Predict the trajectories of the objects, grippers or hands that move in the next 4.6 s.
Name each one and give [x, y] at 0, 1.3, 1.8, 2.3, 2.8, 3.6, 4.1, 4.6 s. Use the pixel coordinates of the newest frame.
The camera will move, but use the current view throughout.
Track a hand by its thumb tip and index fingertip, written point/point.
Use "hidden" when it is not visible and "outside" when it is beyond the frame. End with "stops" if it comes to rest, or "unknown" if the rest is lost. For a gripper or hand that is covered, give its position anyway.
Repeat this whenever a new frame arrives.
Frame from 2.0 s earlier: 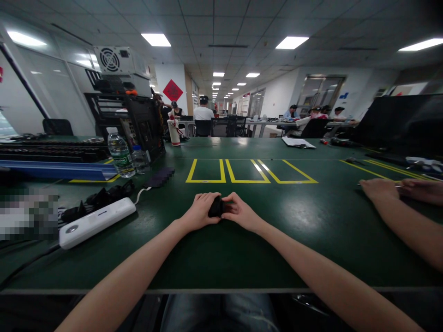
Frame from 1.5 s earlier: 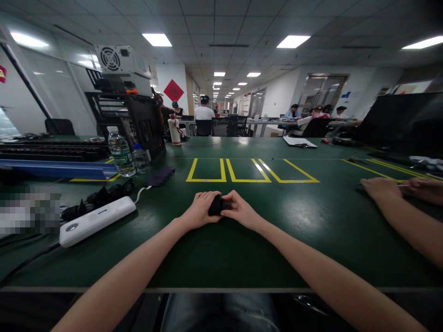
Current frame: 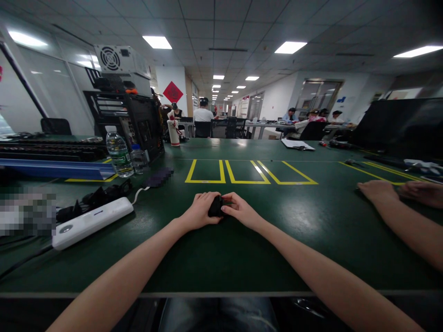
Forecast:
left hand: [221, 218]/[223, 197] [221, 219]/[224, 197] [222, 219]/[224, 197] [221, 219]/[224, 197] [221, 219]/[224, 197] [220, 219]/[223, 197] [220, 219]/[222, 197] [218, 209]/[213, 193]

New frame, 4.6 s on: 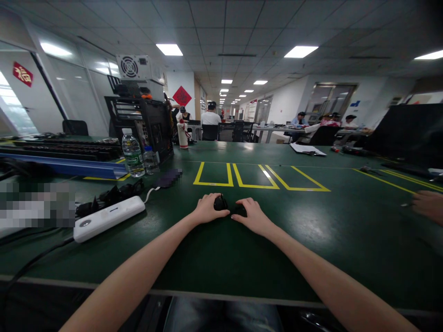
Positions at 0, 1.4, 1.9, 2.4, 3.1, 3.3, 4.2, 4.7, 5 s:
black computer mouse: [220, 203] [115, 249] [152, 229] [244, 208] [235, 213] stops
left hand: [228, 213]/[223, 197] [124, 257]/[133, 228] [160, 238]/[161, 217] [248, 221]/[251, 199] [241, 226]/[246, 202] stops
right hand: [234, 217]/[236, 204] [118, 261]/[129, 237] [159, 236]/[159, 220] [249, 217]/[248, 204] [243, 216]/[241, 206] [243, 220]/[241, 209] [243, 221]/[242, 210] [242, 220]/[241, 209] [242, 216]/[241, 209]

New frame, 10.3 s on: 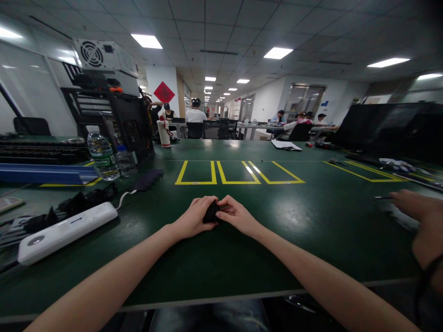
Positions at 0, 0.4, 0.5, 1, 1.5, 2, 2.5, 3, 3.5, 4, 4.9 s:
right hand: [219, 215]/[218, 208] [219, 222]/[218, 208] [219, 218]/[219, 208] [219, 221]/[218, 209] [218, 221]/[218, 208] [218, 216]/[218, 207] [218, 215]/[218, 206] [218, 216]/[219, 208] [218, 225]/[218, 208] [218, 215]/[217, 208] [219, 219]/[218, 207]

